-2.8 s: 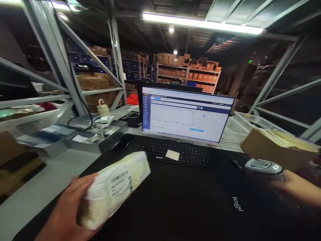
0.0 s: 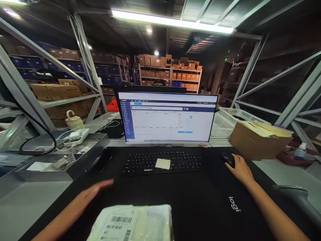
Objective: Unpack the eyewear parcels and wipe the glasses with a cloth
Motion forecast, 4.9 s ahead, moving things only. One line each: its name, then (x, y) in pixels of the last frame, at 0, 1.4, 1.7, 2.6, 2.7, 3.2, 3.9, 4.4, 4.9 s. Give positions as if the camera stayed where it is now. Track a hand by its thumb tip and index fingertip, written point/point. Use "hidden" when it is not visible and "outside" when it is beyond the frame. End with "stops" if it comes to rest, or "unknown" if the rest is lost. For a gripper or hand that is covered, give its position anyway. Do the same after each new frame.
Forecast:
black computer mouse: (229, 160) (227, 158) (227, 160) (225, 159) (225, 159) (223, 156) (226, 159) stops
right hand: (230, 162)/(232, 155) (197, 157)/(197, 150) (224, 159)/(225, 153) (223, 159)/(221, 155) (223, 159)/(221, 155) (218, 157)/(218, 152) (202, 159)/(202, 152) (223, 161)/(223, 154) (224, 161)/(222, 156)

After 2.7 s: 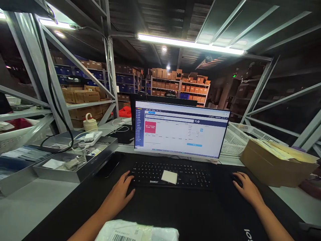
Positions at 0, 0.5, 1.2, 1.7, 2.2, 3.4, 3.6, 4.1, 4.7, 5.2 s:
right hand: (235, 180)/(233, 174) (230, 177)/(229, 170) (211, 177)/(212, 169) (235, 182)/(235, 174) (236, 183)/(234, 176) (235, 181)/(233, 174) (235, 181)/(234, 173) (234, 182)/(233, 174) (237, 181)/(234, 174) (237, 181)/(234, 174)

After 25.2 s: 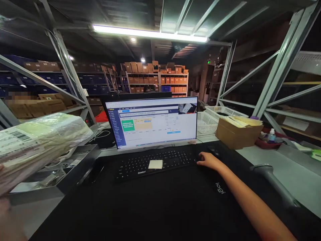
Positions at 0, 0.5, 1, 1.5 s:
white plastic-wrapped parcel: hidden (104, 220) (151, 228) (147, 220)
black utility knife: (199, 159) (202, 163) (199, 177) (200, 199)
right hand: (199, 159)/(199, 156) (195, 162)/(196, 161) (199, 183)/(195, 176) (196, 205)/(187, 187)

